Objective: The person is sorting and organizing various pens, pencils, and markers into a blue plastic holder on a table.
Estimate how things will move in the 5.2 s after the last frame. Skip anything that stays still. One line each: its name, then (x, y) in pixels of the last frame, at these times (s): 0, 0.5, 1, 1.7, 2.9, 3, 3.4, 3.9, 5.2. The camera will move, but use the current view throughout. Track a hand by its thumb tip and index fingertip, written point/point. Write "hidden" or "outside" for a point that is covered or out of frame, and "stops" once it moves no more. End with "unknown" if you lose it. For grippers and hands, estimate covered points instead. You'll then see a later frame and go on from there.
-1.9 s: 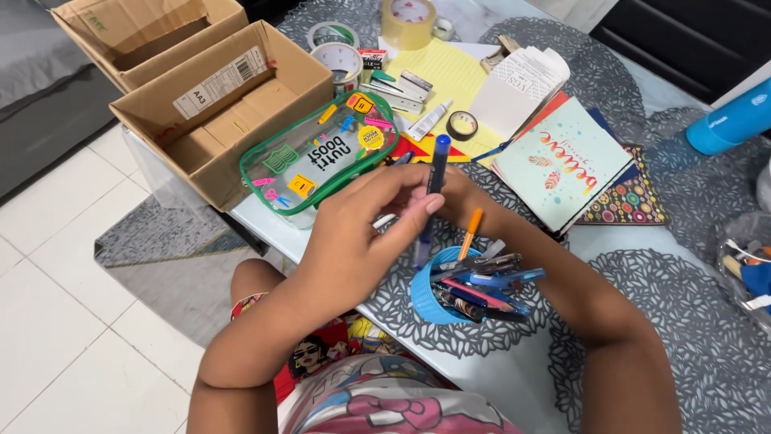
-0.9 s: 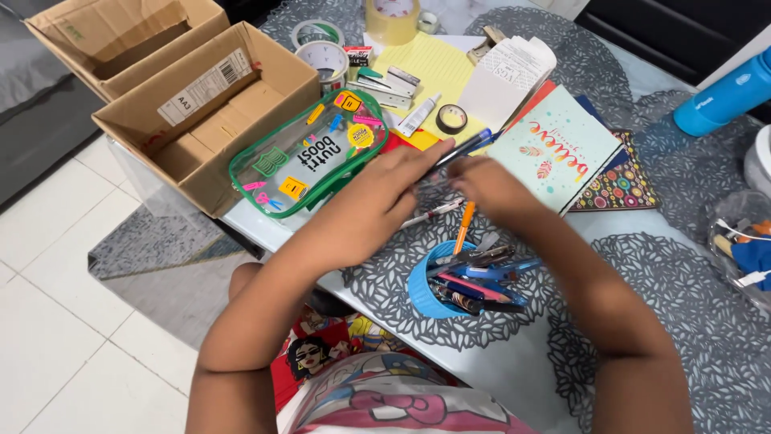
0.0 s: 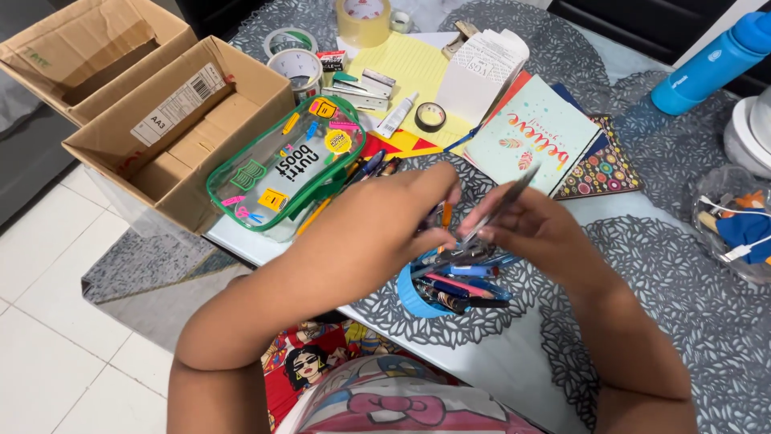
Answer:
gray and black pen: (498, 207) (503, 229) (455, 265) (455, 265) (455, 265) (455, 265) hidden hidden hidden
white marker with red band: (406, 218) (406, 218) (406, 218) (406, 218) (413, 202) (417, 195) (483, 232) (451, 265) (451, 265)
black patterned pen: hidden (367, 185) (367, 185) (367, 185) (367, 185) (367, 185) (367, 185) (378, 183) (449, 251)
left hand: (451, 244)/(444, 198) (468, 269)/(459, 240) (461, 318)/(460, 206) (475, 336)/(448, 194) (384, 228)/(386, 221) (387, 218)/(387, 213) (438, 248)/(444, 232) (360, 229)/(366, 210) (408, 250)/(400, 222)
right hand: (490, 231)/(487, 207) (543, 208)/(491, 192) (484, 212)/(458, 170) (583, 270)/(498, 180) (450, 216)/(453, 189) (457, 208)/(458, 182) (523, 228)/(542, 204) (485, 274)/(475, 232) (476, 312)/(430, 219)

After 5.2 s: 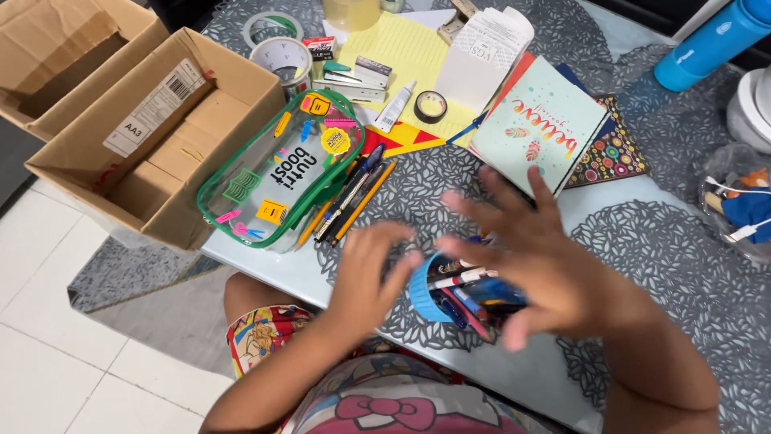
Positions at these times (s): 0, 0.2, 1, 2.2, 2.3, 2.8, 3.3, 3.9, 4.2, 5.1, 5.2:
long yellow pencil: (364, 203) (378, 181) (393, 196) (464, 262) stops
black and silver pen: (343, 206) hidden hidden hidden hidden (468, 137) (499, 288) hidden hidden hidden hidden
blue capped ballpoint pen: (358, 180) (358, 180) (358, 180) (371, 159) (370, 159) (384, 185) (409, 232) (409, 232) (410, 224) (412, 210) (406, 212)
left hand: (419, 263)/(409, 233) (390, 219)/(379, 193) (383, 203)/(376, 198) (392, 200)/(376, 192) (373, 191)/(364, 188) (454, 157)/(441, 145) (487, 298)/(495, 266) (432, 283)/(434, 267) (448, 260)/(449, 212) (397, 232)/(394, 212) (394, 234)/(392, 219)
right hand: (503, 342)/(446, 236) (584, 274)/(532, 165) (568, 139)/(510, 132) (573, 138)/(511, 136) (571, 136)/(510, 135) (505, 161)/(486, 130) (510, 301)/(508, 257) (514, 308)/(492, 253) (577, 254)/(530, 188) (465, 180)/(442, 171) (434, 208)/(422, 187)

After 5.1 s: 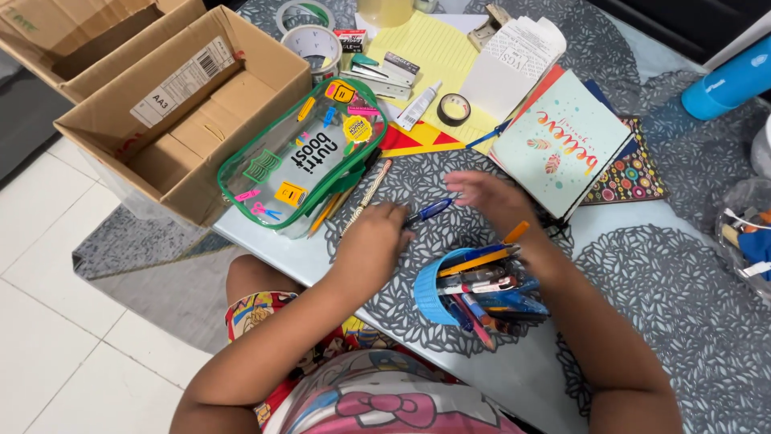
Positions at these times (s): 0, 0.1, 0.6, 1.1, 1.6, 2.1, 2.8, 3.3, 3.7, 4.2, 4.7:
long yellow pencil: (475, 262) (475, 262) (475, 262) (475, 262) (513, 251) (700, 313) (660, 328) (533, 271) (514, 286) stops
blue capped ballpoint pen: (424, 213) (417, 215) (525, 163) (495, 303) hidden hidden hidden hidden hidden hidden hidden
pair of clear pens with gray caps: hidden hidden hidden hidden hidden hidden (539, 287) (482, 263) (543, 287) (538, 307) (472, 278)
pink pencil: (473, 322) (473, 322) (473, 322) (473, 322) (473, 322) (473, 322) (473, 322) (473, 322) (473, 322) (473, 322) (483, 367)
left hand: (408, 234)/(406, 215) (404, 236)/(403, 221) (474, 204)/(476, 180) (478, 314)/(484, 295) (521, 245)/(532, 226) (538, 307)/(550, 287) (564, 261)/(553, 248) (363, 216)/(369, 203) (416, 247)/(426, 233) (450, 292)/(460, 277) (484, 378)/(496, 348)
right hand: (480, 188)/(456, 177) (445, 214)/(435, 192) (552, 152)/(557, 136) (509, 312)/(507, 294) (592, 229)/(573, 207) outside (742, 335)/(727, 342) (530, 309)/(535, 268) (563, 415)/(642, 279) (537, 321)/(532, 304) (541, 348)/(554, 333)

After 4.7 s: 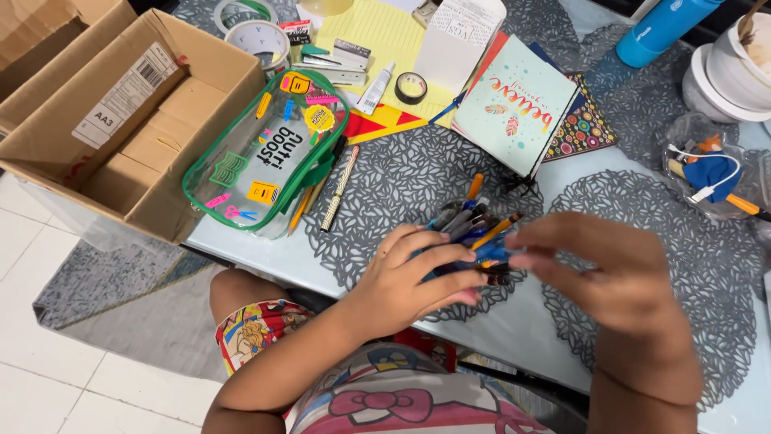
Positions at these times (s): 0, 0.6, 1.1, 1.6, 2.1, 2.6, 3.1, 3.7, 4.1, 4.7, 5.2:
pink pencil: (470, 295) (551, 180) (592, 235) (461, 254) (469, 243) (477, 231) hidden hidden hidden hidden hidden
beige fineliner pen: (340, 188) (340, 188) (340, 188) (340, 188) (340, 188) (340, 188) (340, 188) (392, 153) (503, 151) (478, 231) (447, 235)
tan pen with black cap: (334, 157) (334, 157) (334, 157) (334, 157) (334, 157) (334, 157) (334, 157) (334, 157) (334, 157) (334, 157) (316, 175)
left hand: (473, 308)/(480, 277) (527, 218)/(535, 184) (460, 260)/(461, 247) (473, 293)/(459, 216) (513, 260)/(488, 170) (509, 276)/(479, 156) (449, 235)/(427, 162) (372, 192)/(373, 160) (475, 216)/(483, 185) (485, 257)/(476, 212) (325, 207)/(310, 185)
right hand: (519, 266)/(528, 248) (651, 250)/(594, 175) (670, 227)/(644, 226) (472, 266)/(467, 243) (510, 233)/(479, 168) (590, 218)/(535, 135) (530, 261)/(484, 176) (627, 218)/(569, 122) (526, 215)/(577, 142) (506, 275)/(492, 208) (473, 270)/(445, 222)

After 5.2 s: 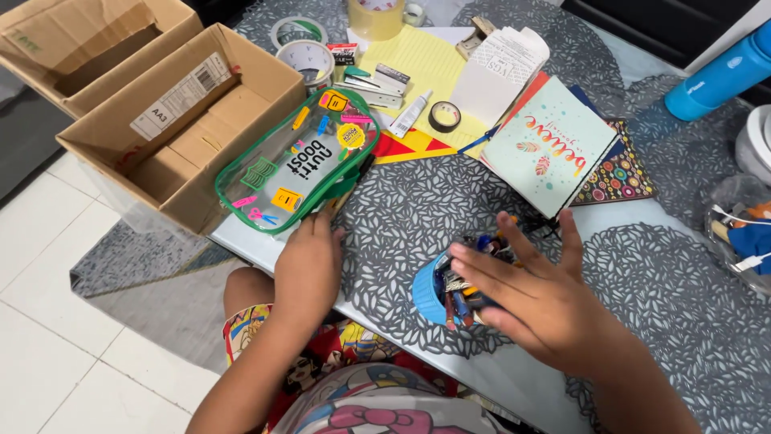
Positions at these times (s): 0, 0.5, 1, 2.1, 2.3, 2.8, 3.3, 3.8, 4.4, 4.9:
beige fineliner pen: (459, 283) (491, 289) (601, 166) (586, 290) (553, 270) (486, 300) (492, 293) (497, 286) stops
tan pen with black cap: (339, 203) (366, 206) (456, 166) (561, 282) (552, 289) (442, 297) (624, 291) (508, 300) stops
yellow pencil: (321, 223) (321, 223) (321, 223) (321, 223) (321, 223) (321, 223) (321, 223) hidden hidden (321, 201)
clear pouch with green trim: (299, 160) (299, 160) (299, 160) (299, 160) (299, 160) (299, 160) (299, 160) (299, 160) (280, 158) (290, 158)
left hand: (343, 235)/(331, 211) (344, 228)/(336, 225) (420, 235)/(434, 217) (549, 318)/(558, 280) (531, 315)/(537, 283) (488, 286)/(513, 234) (528, 266)/(579, 192) (376, 226)/(378, 205) (340, 225)/(329, 200) (360, 253)/(358, 234)
right hand: (482, 324)/(459, 270) (536, 294)/(529, 294) (600, 219)/(602, 223) (605, 286)/(608, 270) (620, 331)/(625, 279) (523, 329)/(501, 291) (595, 324)/(651, 254) (553, 283)/(519, 241) (542, 373)/(495, 242) (588, 326)/(573, 212)

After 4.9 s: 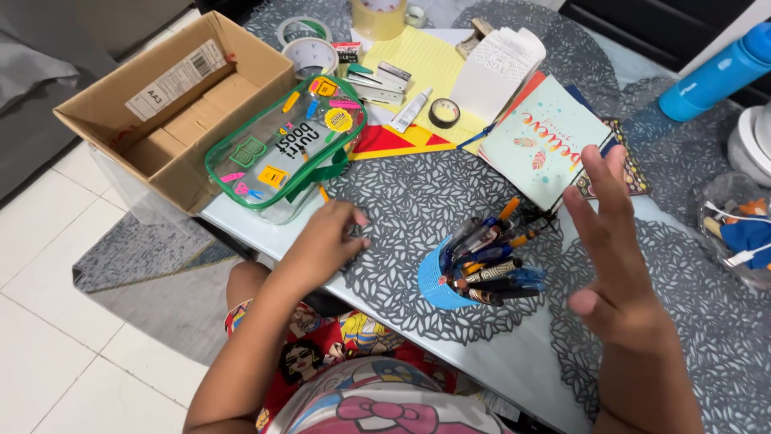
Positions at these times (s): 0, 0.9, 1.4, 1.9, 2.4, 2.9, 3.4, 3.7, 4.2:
yellow pencil: (324, 194) (459, 235) (541, 246) hidden hidden hidden hidden hidden hidden
left hand: (360, 242)/(359, 224) (454, 244)/(470, 202) (528, 256)/(565, 225) (515, 270)/(522, 236) (468, 328)/(456, 220) (455, 304)/(455, 221) (456, 305)/(451, 230) (458, 304)/(453, 229) (296, 180)/(295, 140)
right hand: (574, 301)/(561, 193) (577, 299)/(615, 213) (585, 312)/(616, 208) (544, 318)/(531, 231) (467, 319)/(459, 275) (458, 309)/(455, 278) (454, 311)/(455, 283) (452, 310)/(455, 282) (448, 307)/(454, 274)

